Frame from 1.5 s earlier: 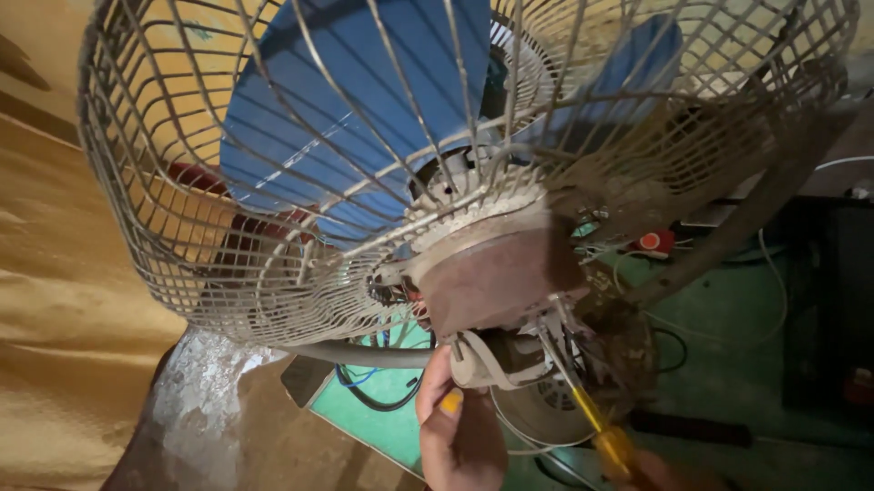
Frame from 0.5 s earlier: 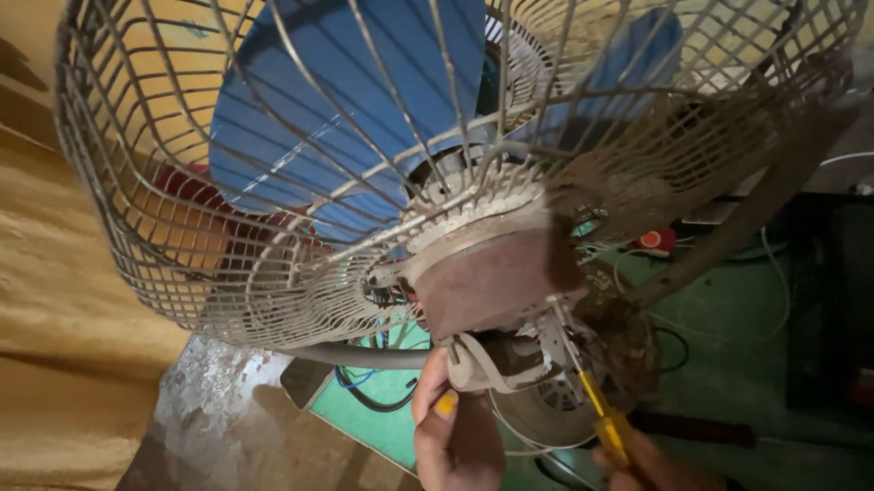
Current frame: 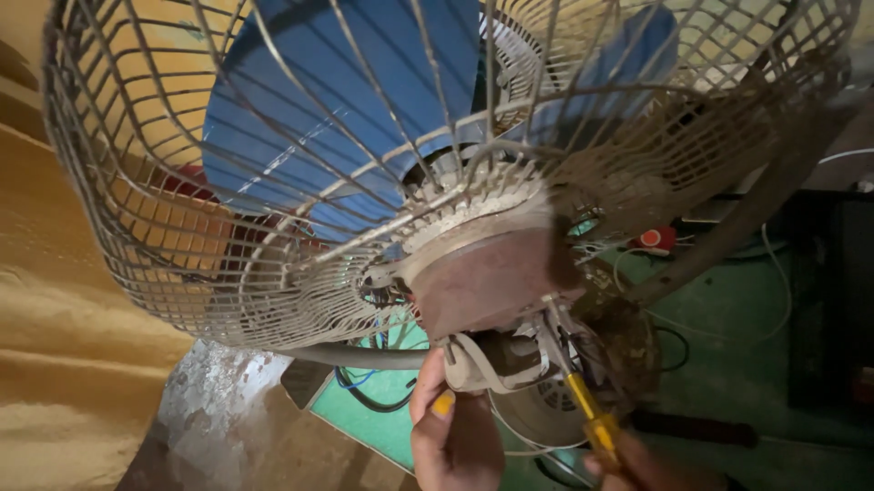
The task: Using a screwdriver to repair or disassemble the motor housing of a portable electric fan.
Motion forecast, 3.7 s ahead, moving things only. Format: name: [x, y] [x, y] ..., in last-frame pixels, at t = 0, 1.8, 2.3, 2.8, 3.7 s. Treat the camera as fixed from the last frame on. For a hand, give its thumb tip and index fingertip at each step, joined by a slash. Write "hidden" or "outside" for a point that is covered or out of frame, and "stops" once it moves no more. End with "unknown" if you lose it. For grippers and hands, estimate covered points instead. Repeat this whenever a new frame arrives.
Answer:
yellow-handled screwdriver: [593, 412] [589, 407] [659, 445] outside [641, 445]
caged electric fan with blue blades: [459, 194] [459, 200] [518, 192] [554, 217] [532, 213]
left hand: [438, 409]/[446, 343] [443, 413]/[454, 341] [471, 406]/[489, 357] [505, 422]/[537, 363] [477, 410]/[506, 353]
right hand: [612, 472]/[602, 432] [631, 465]/[609, 432] unknown

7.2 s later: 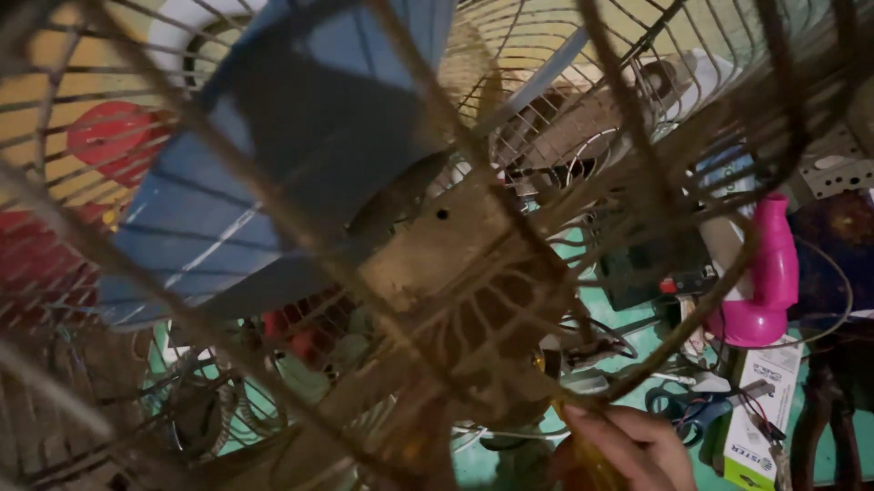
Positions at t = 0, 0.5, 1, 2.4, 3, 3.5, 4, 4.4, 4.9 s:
yellow-handled screwdriver: [571, 416] [570, 424] [761, 406] [648, 366] [648, 366] [648, 366] [648, 366] [648, 366] [667, 380]
caged electric fan with blue blades: hidden hidden [419, 209] [417, 220] [445, 225] [415, 220] [426, 234] stops
right hand: [585, 459]/[586, 412] [588, 459]/[585, 412] [695, 409]/[718, 365] unknown

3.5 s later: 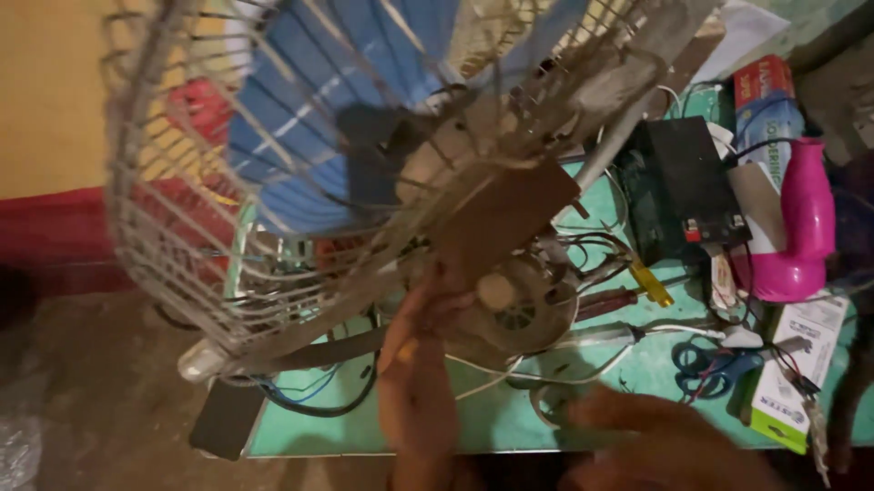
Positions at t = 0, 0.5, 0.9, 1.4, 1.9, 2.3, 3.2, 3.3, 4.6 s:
yellow-handled screwdriver: [642, 274] [642, 274] [642, 274] [665, 291] [643, 295] [629, 287] [708, 313] [714, 312] [689, 305]
caged electric fan with blue blades: [451, 166] [460, 178] [458, 174] [456, 176] [457, 179] [457, 174] [452, 179] [453, 179] [460, 186]
left hand: [404, 354]/[430, 279] [392, 360]/[422, 285] [398, 356]/[428, 286] [407, 359]/[435, 285] [416, 348]/[434, 292] [437, 349]/[457, 294] [452, 340]/[452, 275] [452, 334]/[453, 273] [416, 360]/[432, 284]
right hand: [605, 490]/[590, 453] [546, 488]/[533, 478] [716, 371]/[706, 355] [664, 322]/[674, 292] [652, 296]/[662, 279] [654, 289]/[666, 273] [758, 315]/[734, 323] [765, 315]/[737, 328] [757, 330]/[737, 326]

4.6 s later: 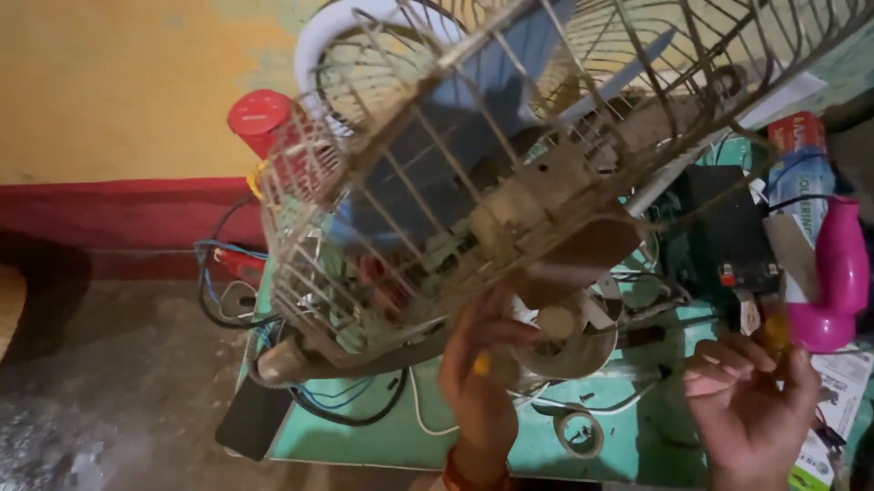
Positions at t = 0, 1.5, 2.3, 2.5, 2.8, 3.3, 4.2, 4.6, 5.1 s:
yellow-handled screwdriver: [774, 331] [774, 318] [752, 302] [748, 298] [750, 301] [764, 297] [799, 294] [803, 325] [814, 322]
caged electric fan with blue blades: [526, 198] [516, 194] [519, 194] [516, 190] [514, 194] [506, 194] [520, 189] [516, 206] [517, 216]
left hand: [478, 365]/[484, 291] [474, 372]/[475, 291] [476, 365]/[478, 294] [478, 365]/[475, 295] [472, 367]/[468, 293] [510, 356]/[482, 280] [529, 347]/[512, 323] [532, 352]/[507, 323] [556, 373]/[565, 374]
right hand: [799, 359]/[779, 354] [799, 355]/[777, 356] [773, 328]/[758, 340] [773, 324]/[754, 333] [773, 328]/[758, 339] [781, 332]/[761, 319] [805, 317]/[797, 331] [806, 337]/[795, 357] [823, 353]/[808, 364]

